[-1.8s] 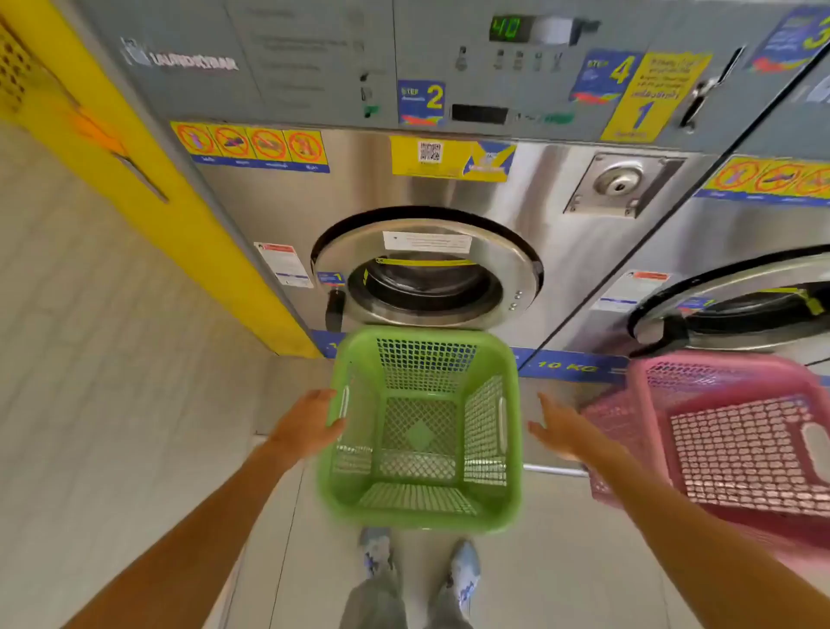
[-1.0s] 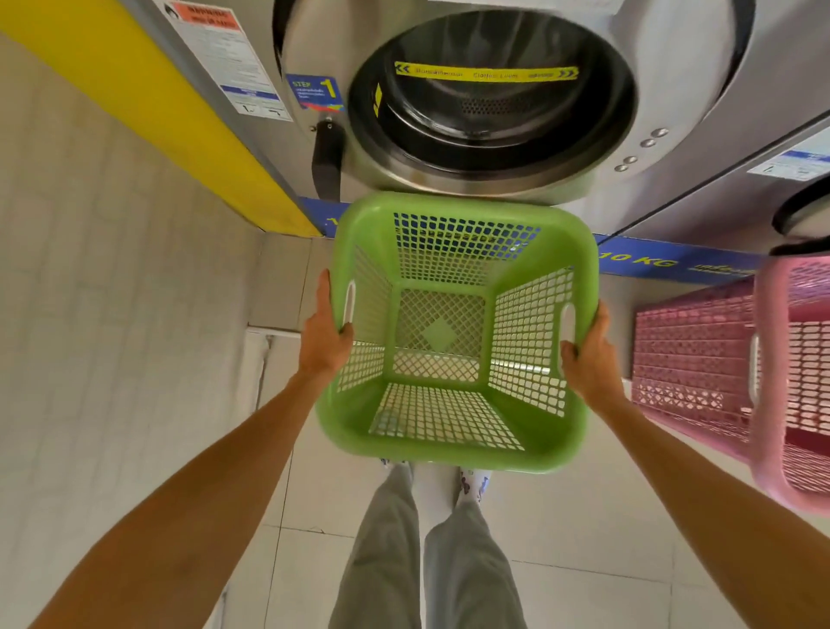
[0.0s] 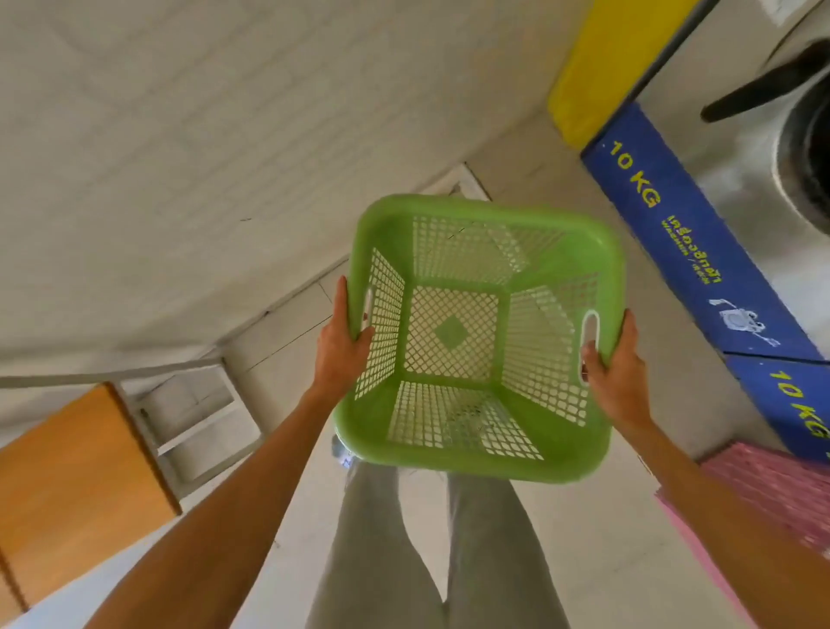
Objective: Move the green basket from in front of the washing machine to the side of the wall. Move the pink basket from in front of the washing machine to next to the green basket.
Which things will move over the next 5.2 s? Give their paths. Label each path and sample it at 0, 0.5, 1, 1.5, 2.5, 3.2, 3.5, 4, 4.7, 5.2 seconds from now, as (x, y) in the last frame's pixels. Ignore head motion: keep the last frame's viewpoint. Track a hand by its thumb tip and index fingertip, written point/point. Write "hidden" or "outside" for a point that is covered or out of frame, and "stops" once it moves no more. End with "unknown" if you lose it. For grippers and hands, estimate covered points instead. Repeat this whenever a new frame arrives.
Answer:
green plastic laundry basket: (473, 337) (304, 381) (281, 389) (278, 376) (271, 367) stops
left hand: (372, 323)/(340, 275) (189, 419)/(143, 389) (185, 441)/(141, 426) (187, 429)/(141, 415) (150, 464)/(119, 440) (182, 615)/(132, 515) outside outside outside outside
right hand: (588, 347)/(626, 315) (373, 354)/(388, 315) (313, 354)/(313, 323) (304, 345)/(305, 314) (265, 379)/(281, 326) (453, 609)/(539, 550) outside outside outside outside

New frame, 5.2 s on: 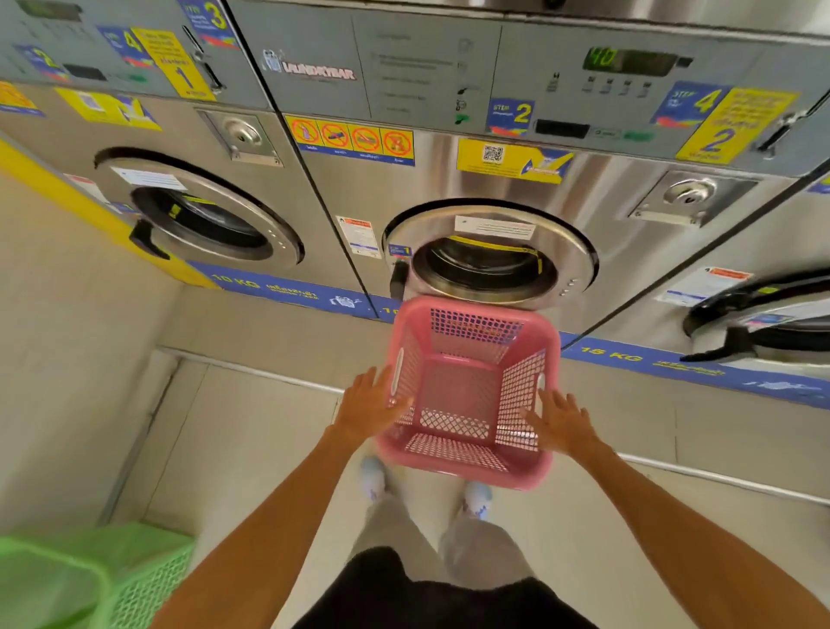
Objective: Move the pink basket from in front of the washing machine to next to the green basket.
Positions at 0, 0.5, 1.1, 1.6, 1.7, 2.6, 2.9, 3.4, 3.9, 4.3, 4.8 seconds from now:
pink plastic laundry basket: (469, 392) (468, 397) (471, 399) (406, 449) (373, 459) (106, 516) (81, 482) (122, 443) (138, 438) stops
left hand: (411, 395)/(387, 368) (410, 394)/(393, 360) (397, 389)/(386, 350) (312, 456)/(280, 419) (266, 483)/(225, 449) outside outside (33, 533)/outside (74, 513)/(31, 520) (78, 514)/(39, 524) (80, 508)/(34, 526)
right hand: (522, 410)/(540, 393) (533, 403)/(551, 382) (543, 405)/(559, 381) (482, 424)/(491, 390) (445, 420)/(452, 386) (63, 438)/(43, 403) (27, 398)/(11, 368) (95, 376)/(91, 361) (122, 382)/(113, 372) (130, 386)/(121, 376) (137, 387)/(130, 375)

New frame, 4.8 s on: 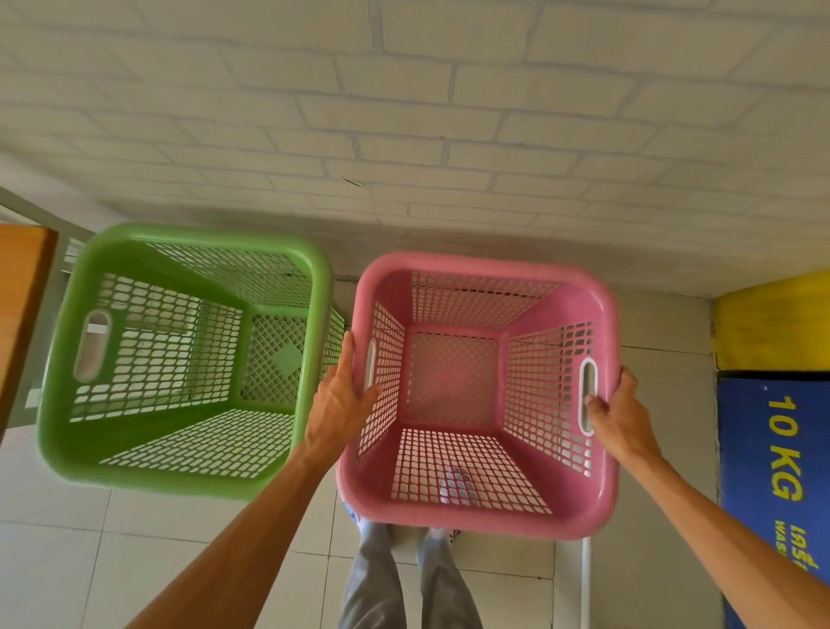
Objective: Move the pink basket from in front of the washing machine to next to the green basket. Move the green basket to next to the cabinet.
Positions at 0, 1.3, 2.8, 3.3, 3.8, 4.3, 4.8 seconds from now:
green plastic laundry basket: (192, 361) (192, 361) (192, 361) (194, 359) outside hidden hidden
pink plastic laundry basket: (473, 393) (506, 392) stops
left hand: (376, 387)/(343, 330) outside (64, 374)/(45, 311) (78, 352)/(51, 298) outside unknown
right hand: (590, 400)/(606, 372) outside/(225, 594) (251, 388)/(295, 336) (292, 371)/(328, 323) (161, 358)/(210, 275) unknown

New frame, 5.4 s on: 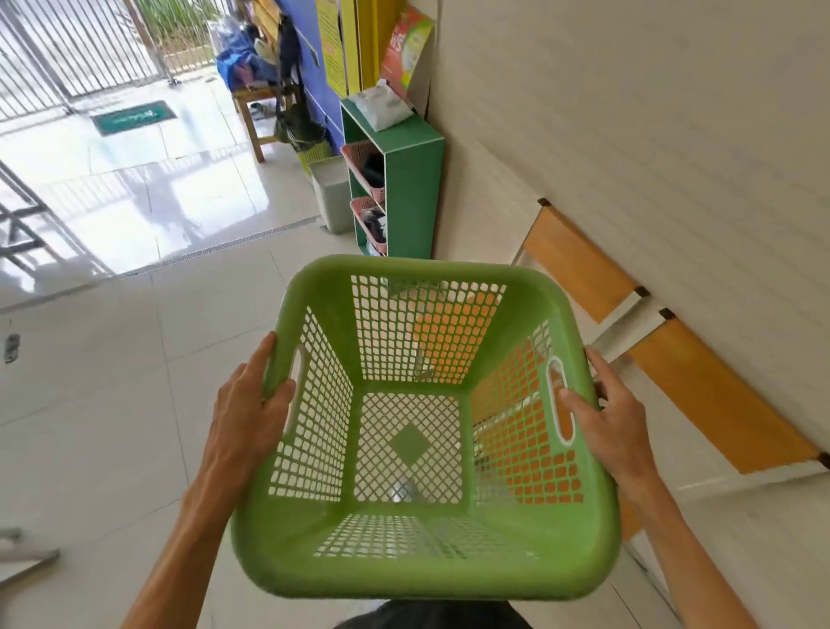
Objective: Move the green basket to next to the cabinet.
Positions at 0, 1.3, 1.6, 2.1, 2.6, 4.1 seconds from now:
green plastic laundry basket: (423, 432) (317, 150) (338, 154) (382, 171) (412, 241) (415, 262)
left hand: (293, 376)/(275, 328) (284, 115)/(292, 91) (324, 118)/(340, 94) (363, 143)/(381, 124) (388, 215)/(401, 205) (395, 247)/(404, 233)
right hand: (561, 391)/(580, 346) (395, 184)/(416, 162) (398, 205)/(430, 199) (421, 221)/(450, 215) (435, 282)/(458, 281) (440, 301)/(455, 298)

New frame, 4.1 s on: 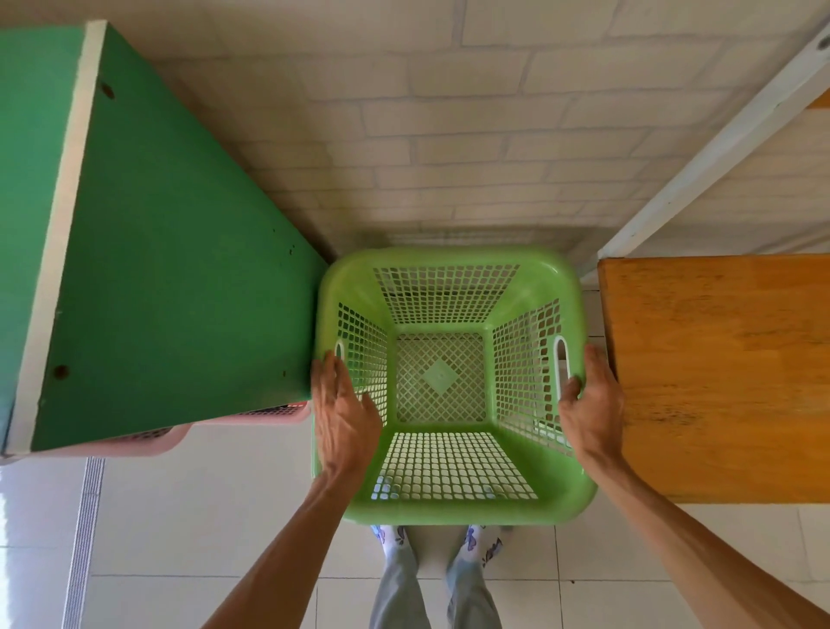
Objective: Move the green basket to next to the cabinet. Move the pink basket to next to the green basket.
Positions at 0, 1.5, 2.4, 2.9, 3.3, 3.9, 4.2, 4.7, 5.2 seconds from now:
green plastic laundry basket: (451, 385) (517, 461) stops
right hand: (574, 380)/(586, 343) outside unknown

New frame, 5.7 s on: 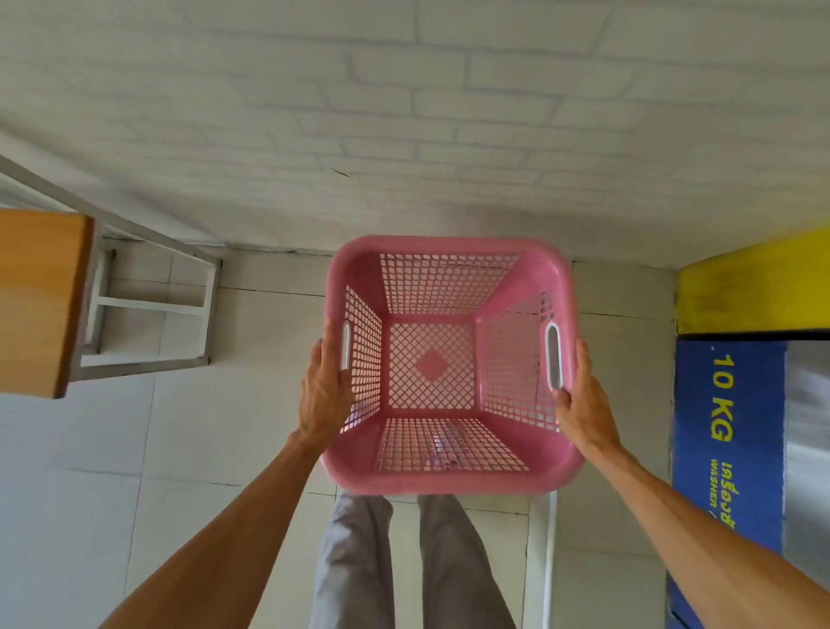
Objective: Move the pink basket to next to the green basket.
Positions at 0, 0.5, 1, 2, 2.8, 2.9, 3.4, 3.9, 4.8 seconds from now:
pink plastic laundry basket: (447, 366) (302, 437) outside outside outside outside outside outside outside
left hand: (343, 369)/(333, 316) outside unknown
right hand: (555, 388)/(579, 336) (486, 458)/(489, 344) outside unknown

